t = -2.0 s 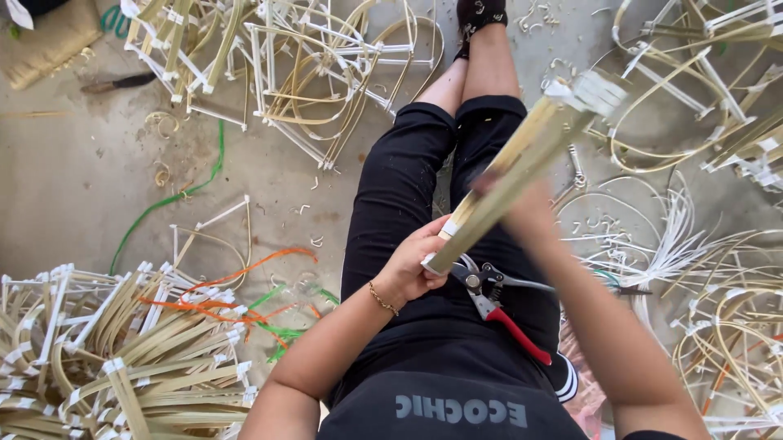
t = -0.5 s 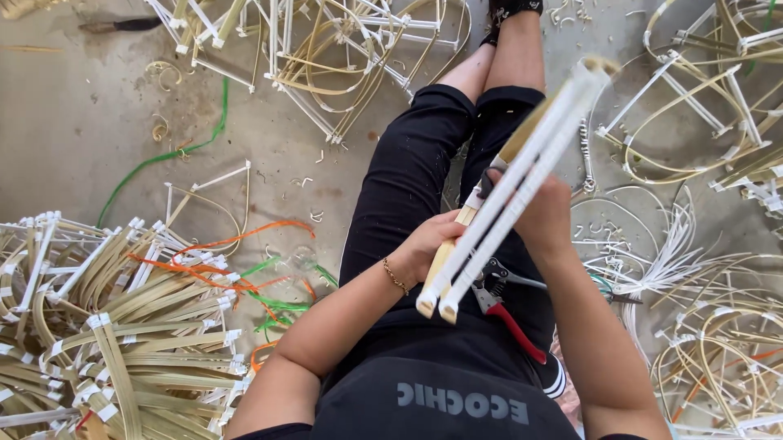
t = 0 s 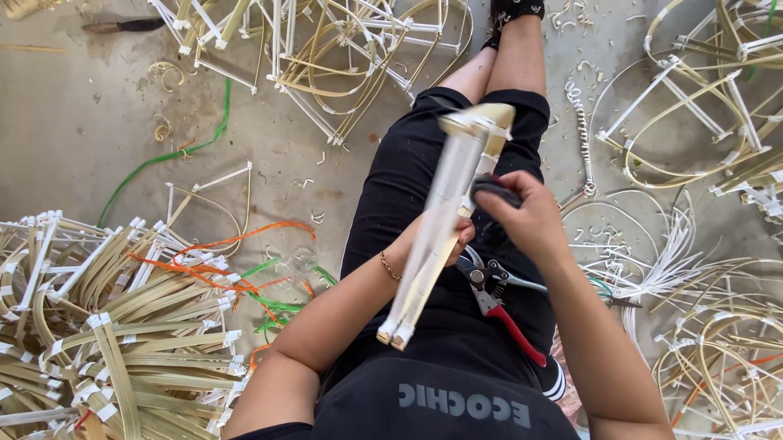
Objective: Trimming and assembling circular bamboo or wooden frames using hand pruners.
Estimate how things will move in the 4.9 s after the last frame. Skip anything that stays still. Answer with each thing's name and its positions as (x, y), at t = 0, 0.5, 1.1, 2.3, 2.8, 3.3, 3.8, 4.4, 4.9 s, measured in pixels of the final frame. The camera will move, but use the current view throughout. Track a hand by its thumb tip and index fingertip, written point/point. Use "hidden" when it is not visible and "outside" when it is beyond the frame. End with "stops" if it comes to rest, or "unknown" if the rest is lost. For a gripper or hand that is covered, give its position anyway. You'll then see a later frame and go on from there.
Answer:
D-shaped bamboo frame with white crossbar: (447, 220) (490, 239) (453, 203) (566, 182) (535, 183) (491, 216) (495, 218) (472, 262) (409, 282)
small dark cloth: (493, 192) (539, 183) (581, 322) stops
left hand: (472, 220)/(478, 211) (473, 227)/(490, 208) (480, 204)/(500, 188) (457, 183)/(455, 160) (449, 194)/(453, 191) (418, 142)/(409, 114) (406, 162)/(414, 134) (469, 196)/(493, 167) (481, 206)/(499, 204)
right hand: (485, 196)/(495, 189) (534, 185)/(555, 170) (597, 267)/(608, 250) (583, 252)/(589, 256) (559, 246)/(574, 241) (517, 279)/(531, 249) (538, 256)/(546, 228) (497, 244)/(487, 233) (505, 319)/(519, 255)

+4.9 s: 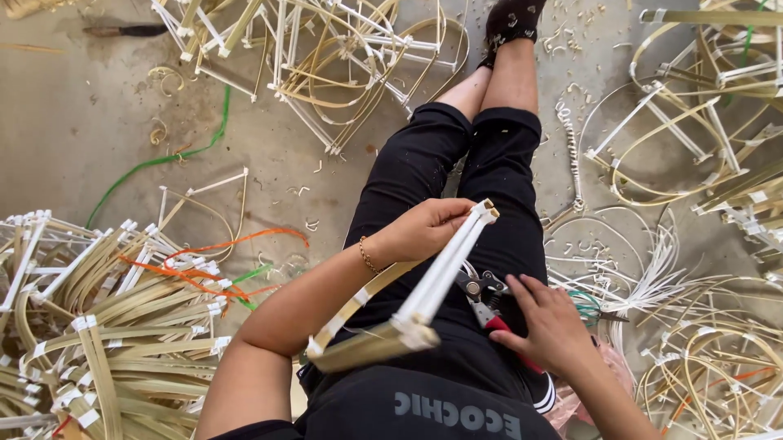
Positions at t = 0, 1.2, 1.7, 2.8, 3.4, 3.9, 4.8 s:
D-shaped bamboo frame with white crossbar: (404, 293) (402, 346) (399, 329) (339, 126) hidden hidden hidden
D-shaped bamboo frame with white crossbar: (667, 147) (667, 147) (667, 147) (667, 147) (667, 147) (664, 127) (525, 173)
red-handled pruning shears: (492, 315) (506, 296) (516, 295) (500, 307) (491, 316) (497, 329) (497, 329)
left hand: (475, 221)/(492, 219) (469, 251)/(489, 240) (465, 248)/(464, 269) (305, 94)/(318, 103) (438, 159)/(433, 120) (437, 155)/(430, 128) (413, 168)/(435, 176)
right hand: (495, 334)/(510, 271) (510, 344)/(505, 312) (514, 343)/(513, 270) (512, 334)/(510, 293) (524, 338)/(514, 297) (569, 190)/(583, 182) (550, 240)/(593, 201)

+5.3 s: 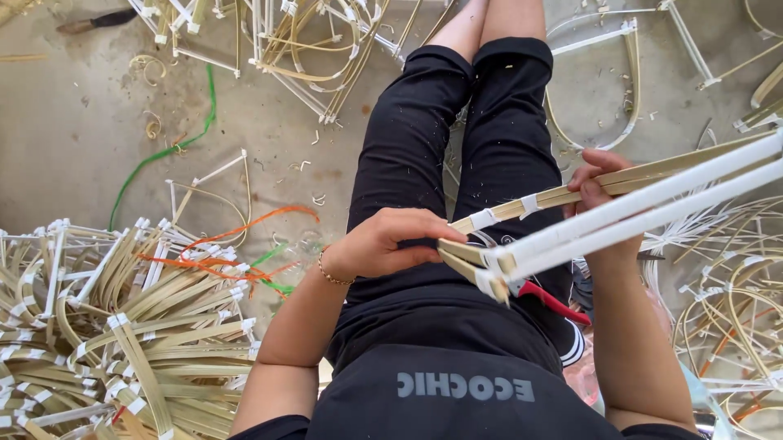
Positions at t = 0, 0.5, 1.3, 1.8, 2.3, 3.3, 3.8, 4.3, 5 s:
D-shaped bamboo frame with white crossbar: (599, 214) (540, 120) (453, 148) (578, 153) (564, 195) (466, 119) hidden hidden hidden
left hand: (438, 262)/(458, 237) (420, 196)/(434, 172) (413, 177)/(433, 168) (443, 241)/(439, 207) (446, 265)/(450, 228) (379, 107)/(393, 96) (417, 113)/(393, 73) (416, 100)/(398, 65) (410, 107)/(390, 75)
right hand: (588, 186)/(589, 155) (578, 190)/(582, 155) (494, 272)/(495, 222) (562, 189)/(549, 173) (603, 178)/(594, 149) (581, 183)/(569, 135) (609, 131)/(608, 115) outside (619, 86)/(624, 81)

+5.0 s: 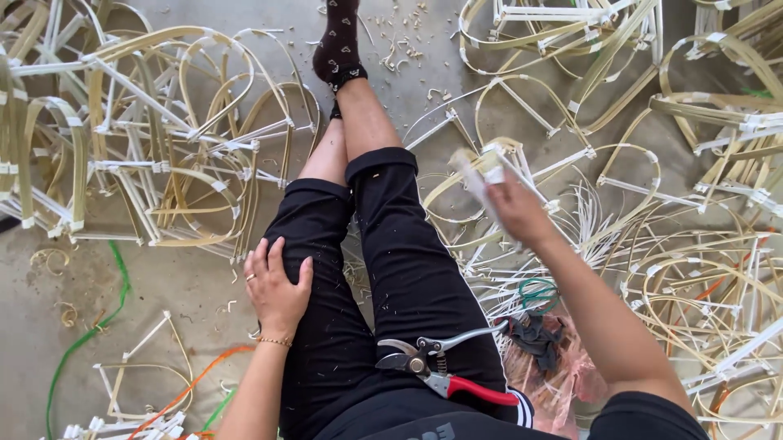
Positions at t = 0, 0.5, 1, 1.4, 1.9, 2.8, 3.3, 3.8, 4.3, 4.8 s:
D-shaped bamboo frame with white crossbar: (492, 183) (424, 216) (378, 295) (368, 328) (343, 362) (383, 293) (359, 269) (320, 250) (306, 270) (207, 322)
green-handled scissors: (543, 292) (543, 292) (543, 292) (543, 292) (543, 292) (543, 292) (543, 292) (557, 268) (563, 283) (500, 352)
left hand: (308, 261)/(279, 240) (321, 256)/(333, 242) (284, 290)/(305, 306) (277, 320)/(280, 292) (266, 319)/(275, 301) (305, 332)/(320, 301) (293, 295)/(297, 292) (291, 293)/(289, 281) (329, 347)/(326, 328) (220, 321)/(238, 269)
right hand: (487, 190)/(493, 178) (421, 334)/(406, 318) (438, 283)/(418, 271) (429, 327)/(416, 308) outside/(381, 396) (435, 404)/(438, 340) (446, 339)/(433, 280) (552, 268)/(550, 276) (560, 283)/(568, 284) (477, 347)/(471, 319)

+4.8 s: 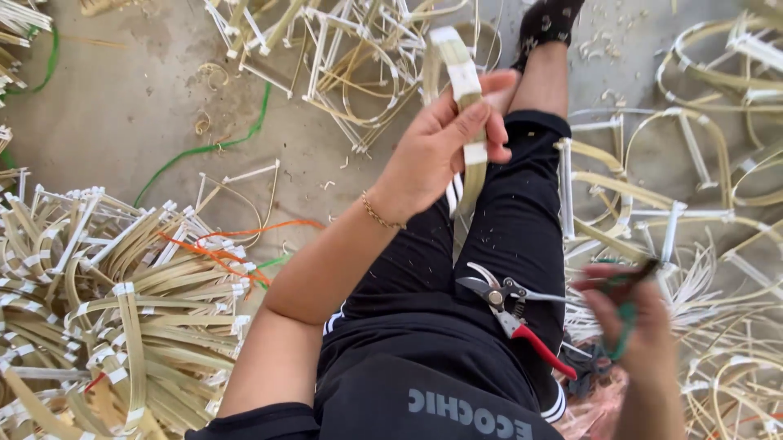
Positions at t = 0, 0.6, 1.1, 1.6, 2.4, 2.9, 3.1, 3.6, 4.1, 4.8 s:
D-shaped bamboo frame with white crossbar: (455, 110) (478, 188) (485, 190) (467, 176) (490, 178) (474, 151) (462, 166) (483, 139) (480, 118) (505, 112)
green-handled scissors: (624, 299) (511, 291) (509, 287) (510, 285) (502, 285) (504, 284) (503, 284) (482, 278) (487, 284) (622, 287)
left hand: (480, 107)/(508, 81) (473, 147)/(518, 141) (486, 173)/(526, 157) (460, 140)/(508, 126) (493, 198)/(537, 181) (488, 207)/(527, 179) (454, 143)/(492, 128) (476, 166)/(515, 146) (477, 181)/(516, 162) (481, 198)/(496, 163)
right hand: (587, 296)/(591, 273) (537, 283)/(489, 295) (529, 273)/(501, 303) (548, 270)/(493, 296) (544, 266)/(474, 287) (531, 259)/(500, 298) (527, 262)/(493, 287) (520, 245)/(471, 285) (531, 255)/(477, 286) (605, 276)/(591, 270)

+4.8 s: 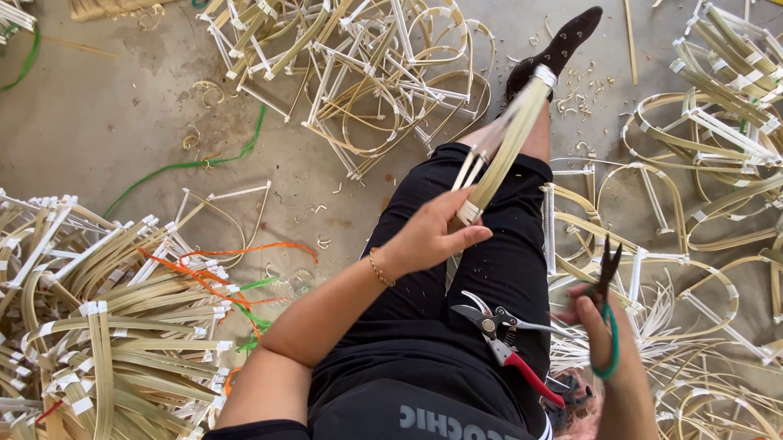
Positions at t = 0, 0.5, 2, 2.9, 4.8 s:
D-shaped bamboo frame with white crossbar: (502, 147) (526, 179) (385, 145) (473, 255) (541, 289)
green-handled scissors: (603, 306) (583, 366) stops
left hand: (478, 222)/(490, 191) (497, 253)/(512, 222) (355, 128)/(362, 118) (475, 256)/(497, 233) unknown
right hand: (579, 299)/(564, 295) (638, 285)/(623, 270) (668, 269)/(646, 256) (517, 281)/(533, 238) (474, 342)/(467, 326)

